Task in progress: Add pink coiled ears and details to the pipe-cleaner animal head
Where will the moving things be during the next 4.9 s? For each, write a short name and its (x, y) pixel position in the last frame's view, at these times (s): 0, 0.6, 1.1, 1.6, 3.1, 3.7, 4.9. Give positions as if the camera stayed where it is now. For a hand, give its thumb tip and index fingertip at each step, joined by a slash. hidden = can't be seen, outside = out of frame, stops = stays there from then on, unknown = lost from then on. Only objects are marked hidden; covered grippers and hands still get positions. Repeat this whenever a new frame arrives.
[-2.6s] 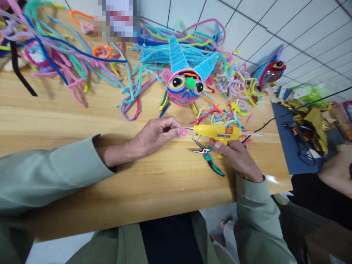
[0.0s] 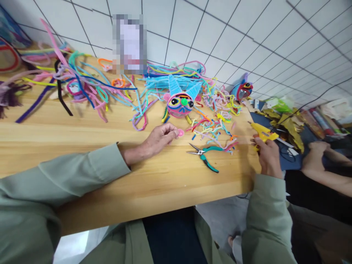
yellow hot glue gun: (264, 133) (213, 126) (208, 129) stops
right hand: (252, 136)/(255, 138) (209, 135)/(206, 136) (204, 139)/(200, 139) stops

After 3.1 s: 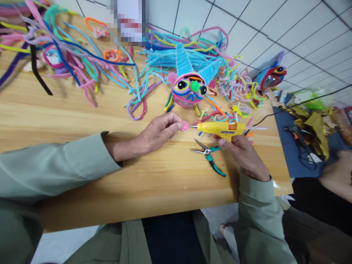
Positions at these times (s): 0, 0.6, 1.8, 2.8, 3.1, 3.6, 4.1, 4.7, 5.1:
yellow hot glue gun: (223, 129) (222, 129) (224, 129) (223, 129) (222, 129) (300, 139) (285, 145) (310, 152) (310, 152)
pink pipe-cleaner coil: (185, 126) (186, 129) (185, 126) (186, 128) (185, 129) (185, 129) (186, 127) (221, 128) (229, 134)
left hand: (183, 124)/(179, 130) (184, 128)/(183, 132) (184, 125)/(181, 130) (184, 126)/(182, 131) (185, 128)/(182, 132) (186, 129)/(180, 132) (189, 127)/(180, 130) (231, 127)/(212, 132) (243, 137)/(218, 134)
right hand: (215, 140)/(210, 140) (214, 140)/(209, 138) (215, 139)/(210, 139) (215, 138)/(210, 141) (214, 138)/(209, 140) (288, 139)/(281, 144) (275, 149)/(275, 151) (221, 133)/(214, 129) (244, 137)/(223, 133)

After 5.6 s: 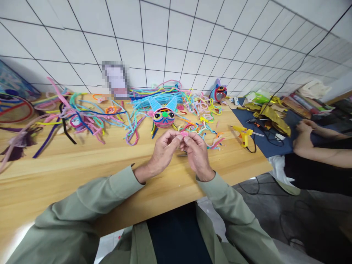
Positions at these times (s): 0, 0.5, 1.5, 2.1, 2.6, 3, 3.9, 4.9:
pink pipe-cleaner coil: (184, 134) (184, 135) (185, 136) (186, 138) (185, 138) (185, 138) (185, 136) (187, 115)
left hand: (187, 135)/(182, 139) (187, 135)/(183, 136) (185, 135)/(184, 142) (185, 139)/(185, 142) (184, 139)/(184, 146) (185, 138)/(180, 147) (185, 138)/(184, 141) (165, 124)/(151, 118)
right hand: (183, 137)/(183, 137) (183, 137)/(185, 138) (185, 136)/(187, 136) (186, 138)/(187, 138) (185, 139)/(185, 138) (187, 142)/(182, 141) (185, 139)/(187, 136) (186, 115)/(190, 114)

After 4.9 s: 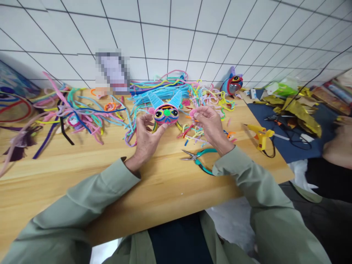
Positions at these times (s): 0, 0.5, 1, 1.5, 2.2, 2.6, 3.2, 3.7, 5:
pink pipe-cleaner coil: (193, 114) (185, 109) (182, 110) stops
left hand: (167, 124)/(151, 117) (168, 125)/(149, 104) (170, 121)/(155, 115) stops
right hand: (191, 113)/(196, 112) (182, 109)/(185, 108) (179, 108)/(181, 109) (178, 108)/(180, 109) (178, 109)/(178, 110) (179, 109)/(178, 109) (178, 108)/(179, 106) (179, 110)/(177, 110) (179, 109)/(178, 112)

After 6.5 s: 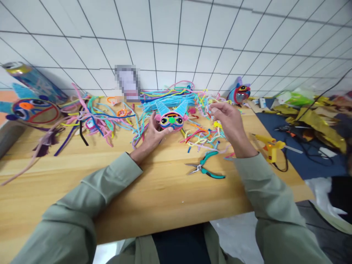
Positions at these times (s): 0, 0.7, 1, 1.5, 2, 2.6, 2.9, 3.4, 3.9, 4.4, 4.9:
left hand: (172, 128)/(158, 109) (166, 153)/(152, 164) (169, 168)/(161, 175) (169, 167)/(162, 174) (169, 167)/(162, 175) (170, 168)/(162, 175) (169, 171)/(161, 178) (169, 188)/(166, 193) (167, 189)/(168, 195) (163, 180)/(163, 184) (170, 179)/(164, 183)
right hand: (210, 110)/(209, 108) (168, 153)/(168, 157) (160, 160)/(165, 167) (161, 161)/(166, 167) (161, 161)/(166, 166) (160, 162)/(164, 167) (158, 165)/(161, 168) (157, 188)/(153, 178) (154, 189)/(153, 178) (154, 178)/(151, 172) (173, 178)/(172, 167)

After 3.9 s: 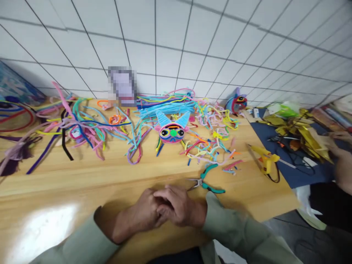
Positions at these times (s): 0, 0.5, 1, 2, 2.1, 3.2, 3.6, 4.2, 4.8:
teal-handled pliers: (201, 183) (201, 183) (201, 183) (216, 181) (215, 188) (152, 178) (131, 174) (83, 169) (87, 169)
left hand: (165, 207)/(167, 213) (161, 195)/(160, 199) (169, 195)/(162, 199) (167, 217)/(163, 188) (154, 190)/(150, 181) (151, 172)/(155, 162) (134, 181)/(128, 187) (85, 175)/(82, 183) (90, 173)/(86, 180)
right hand: (154, 213)/(152, 197) (152, 196)/(148, 189) (174, 196)/(172, 183) (211, 188)/(208, 172) (209, 196)/(203, 178) (161, 177)/(159, 175) (155, 190)/(154, 178) (162, 185)/(158, 183) (162, 185)/(158, 186)

